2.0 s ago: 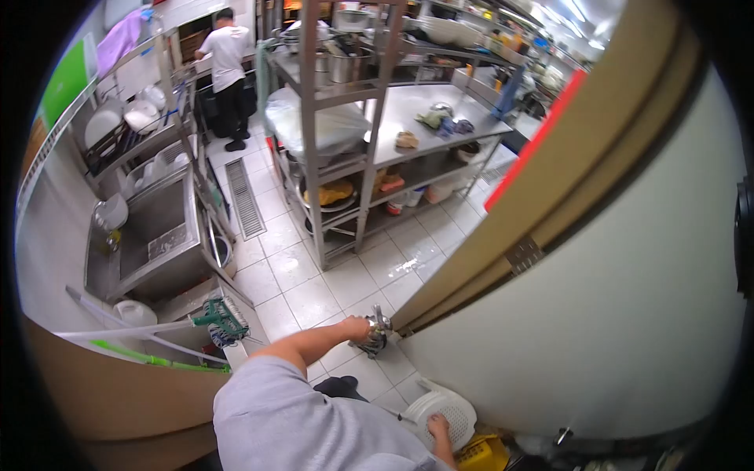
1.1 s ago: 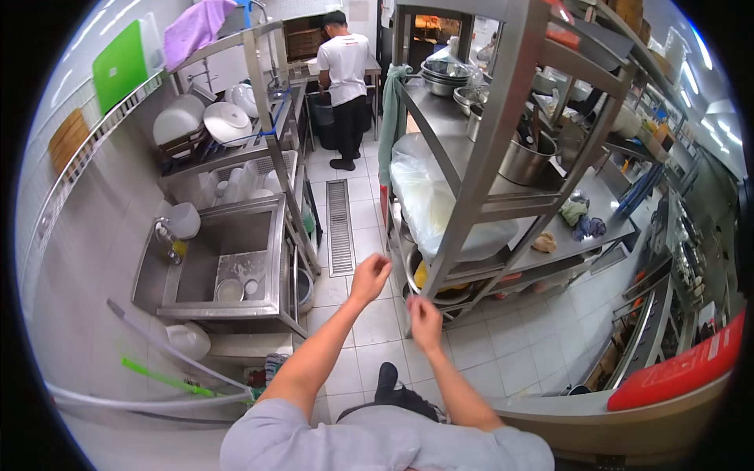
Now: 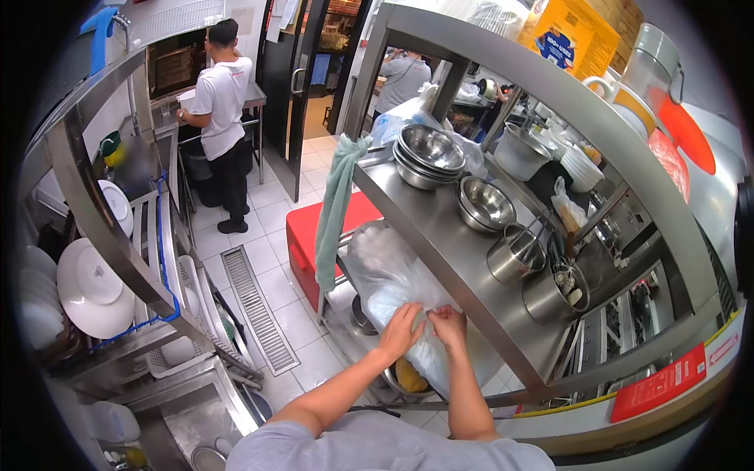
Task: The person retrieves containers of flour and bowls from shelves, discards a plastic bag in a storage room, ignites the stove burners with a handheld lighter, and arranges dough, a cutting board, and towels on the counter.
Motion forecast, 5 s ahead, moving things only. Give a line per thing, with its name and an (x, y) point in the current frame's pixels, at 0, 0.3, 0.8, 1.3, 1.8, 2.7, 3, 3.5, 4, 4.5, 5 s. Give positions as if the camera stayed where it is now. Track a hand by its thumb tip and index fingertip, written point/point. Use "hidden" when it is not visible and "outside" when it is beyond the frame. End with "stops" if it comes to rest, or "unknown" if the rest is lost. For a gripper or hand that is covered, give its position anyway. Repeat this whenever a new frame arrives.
large clear plastic bag: (406, 294) (400, 295) (403, 303) (394, 301) (406, 299) (406, 319) (410, 321) (408, 323) (391, 321) (362, 323) (365, 306)
left hand: (423, 322)/(423, 310) (442, 312)/(442, 300) (429, 302)/(430, 289) (429, 309)/(428, 299) (410, 315)/(410, 300) (416, 324)/(427, 313) (418, 333)/(436, 322) (382, 294)/(380, 295) (368, 317)/(372, 310) (265, 309)/(268, 304) (312, 350)/(317, 347)
right hand: (430, 313)/(434, 313) (445, 314)/(443, 311) (437, 314)/(442, 306) (432, 314)/(437, 309) (435, 319)/(442, 305) (440, 329)/(448, 314) (444, 331)/(451, 323) (451, 339)/(458, 331) (446, 358)/(449, 349) (455, 371)/(454, 366) (399, 357)/(406, 334)

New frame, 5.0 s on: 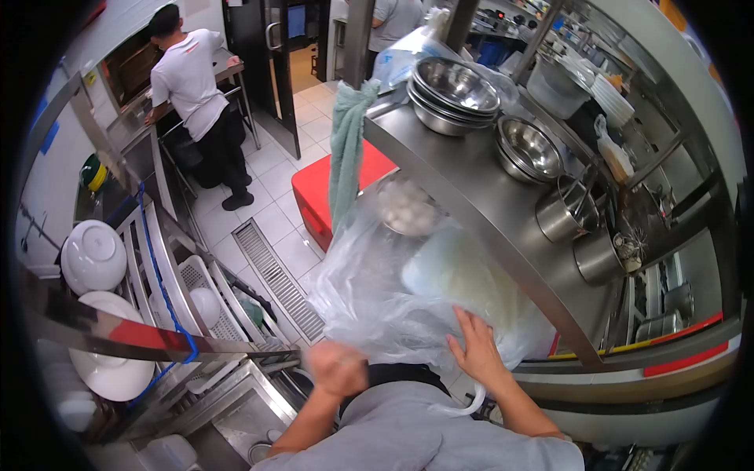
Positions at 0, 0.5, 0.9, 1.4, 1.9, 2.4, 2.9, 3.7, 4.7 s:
large clear plastic bag: (401, 280) (415, 282) (437, 292) (438, 292) (437, 293) (434, 288) (440, 288) (560, 255) (560, 255)
stained white cutting board: (465, 283) (465, 283) (465, 283) (465, 283) (465, 283) (469, 294) (474, 301) (442, 341) (516, 442)
left hand: (354, 360)/(359, 358) (344, 308)/(335, 293) (397, 308)/(389, 293) (398, 269)/(396, 254) (394, 273)/(393, 264) (422, 291)/(425, 284) (425, 299)/(425, 288) (353, 402)/(347, 365) outside/(445, 470)
right hand: (449, 342)/(454, 314) (456, 385)/(459, 375) (475, 380)/(477, 376) (512, 375)/(506, 373) (511, 371)/(500, 369) (506, 363)/(498, 359) (507, 372)/(498, 365) (482, 407)/(476, 385) (511, 428)/(500, 431)

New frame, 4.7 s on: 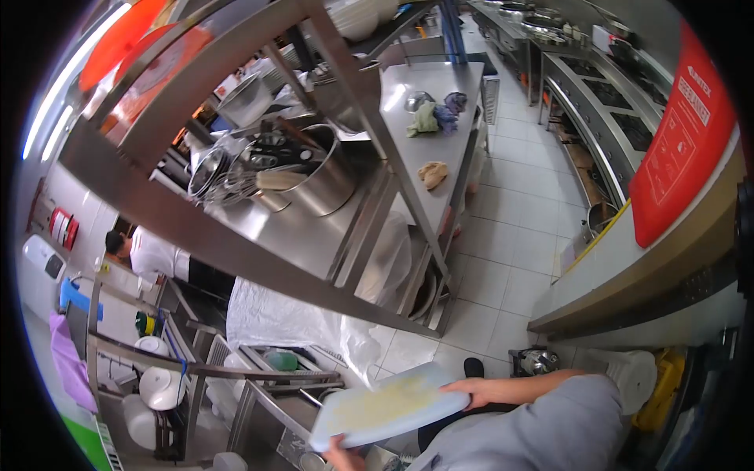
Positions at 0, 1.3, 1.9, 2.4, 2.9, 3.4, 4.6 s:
stained white cutting board: (389, 406) (498, 72) (439, 50) (414, 69) (416, 76) stops
left hand: (343, 439)/(335, 434) (469, 96)/(469, 98) (455, 79)/(453, 83) (492, 214)/(492, 223) (499, 314)/(486, 333) (454, 360)/(448, 370) (435, 463)/(434, 462)
right hand: (440, 389)/(438, 395) (559, 98)/(554, 94) (451, 59)/(452, 56) (431, 71)/(434, 75) (464, 215)/(459, 219) (403, 411)/(392, 417) (373, 289)/(377, 285)

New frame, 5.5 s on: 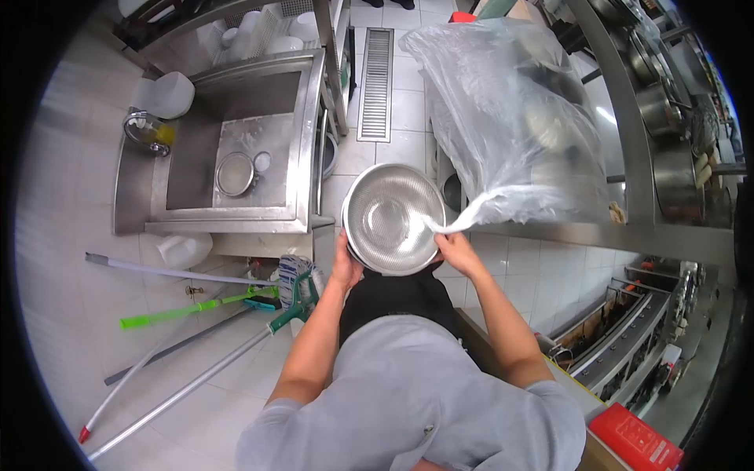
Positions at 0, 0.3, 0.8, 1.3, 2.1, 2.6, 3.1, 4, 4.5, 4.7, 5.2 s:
large clear plastic bag: (512, 124) (512, 124) (512, 124) (512, 124) (512, 124) (512, 124) (512, 124) (512, 124) (524, 76) (517, 69) (529, 22)
perforated steel colander: (394, 219) (395, 228) (479, 279) (527, 327) (670, 282) (669, 228) (670, 223) hidden hidden hidden hidden
left hand: (339, 229)/(362, 218) (340, 247)/(358, 234) (366, 225)/(367, 216) (454, 187)/(451, 186) (505, 195)/(494, 192) (478, 308)/(464, 309) (434, 269)/(423, 266) (453, 95)/(435, 98) outside outside (492, 6)/outside
right hand: (434, 235)/(431, 230) (447, 233)/(451, 229) (505, 297)/(505, 295) (509, 345)/(509, 346) (648, 286)/(646, 289) (661, 228)/(658, 230) (533, 271)/(534, 272) (458, 195)/(467, 172) (565, 110)/(571, 125) (575, 104)/(579, 110) (519, 63)/(525, 67)

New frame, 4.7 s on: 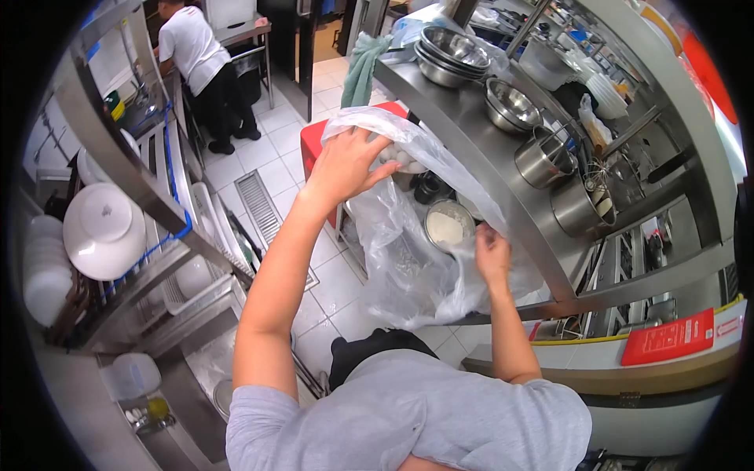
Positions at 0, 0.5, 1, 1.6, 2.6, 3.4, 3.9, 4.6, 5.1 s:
large clear plastic bag: (418, 224) (412, 181) (388, 149) (399, 189) (406, 204) (428, 223) (401, 202) (402, 218) (400, 209)
steel bowl of eggs: (401, 158) (399, 149) (398, 140) (404, 178) (334, 237) (359, 195) (357, 192) hidden hidden
left hand: (399, 168)/(396, 137) (378, 200)/(383, 183) (343, 150)/(362, 120) (337, 170)/(335, 168) (397, 262)/(406, 238) (327, 236)/(324, 241) (330, 229)/(328, 233) (407, 166)/(413, 146) (403, 162)/(410, 153)
right hand: (481, 226)/(484, 222) (402, 184)/(408, 182) (408, 171)/(409, 173) (428, 211)/(431, 208) (357, 258)/(359, 261) (357, 217)/(357, 219) (354, 210)/(355, 211) (485, 201)/(500, 197) (464, 212)/(476, 205)

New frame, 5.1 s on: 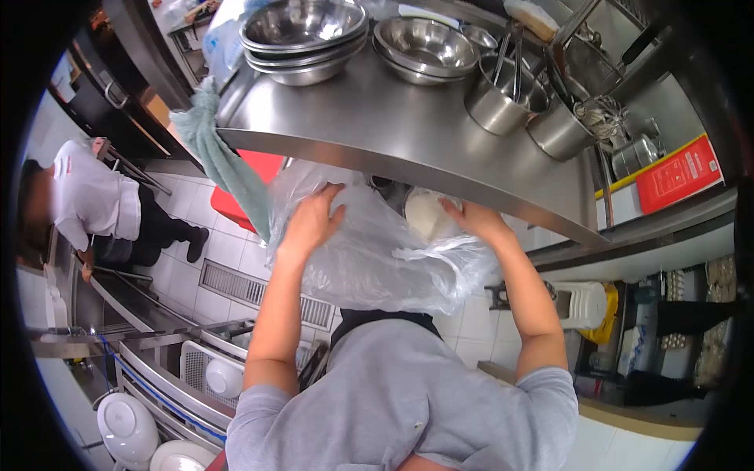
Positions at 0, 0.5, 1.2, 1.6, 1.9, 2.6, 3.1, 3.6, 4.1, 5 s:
large clear plastic bag: (377, 247) (397, 250) (426, 250) (387, 240) (393, 228) (396, 243) (396, 243) (396, 243) (418, 251) (406, 240)
wide steel pot of flour: (431, 212) (426, 218) (420, 225) (432, 273) (479, 316) (430, 74) (435, 106) (424, 101) stops
second steel pot of flour: hidden hidden hidden hidden hidden (469, 262) (476, 292) (567, 271) (559, 146) (545, 146)
left hand: (343, 206)/(342, 188) (401, 254)/(397, 244) (400, 231)/(397, 219) (406, 274)/(401, 275) (446, 323)/(443, 326) (394, 59)/(394, 75) (400, 76)/(394, 88) (419, 329)/(406, 317) (440, 264)/(434, 214) (434, 193)/(431, 183)
right hand: (444, 205)/(448, 184) (479, 268)/(487, 269) (507, 217)/(513, 207) (501, 219)/(503, 208) (478, 256)/(485, 244) (491, 260)/(490, 258) (518, 324)/(519, 323) (642, 356)/(641, 344) (612, 195)/(617, 186) (437, 173)/(431, 179)

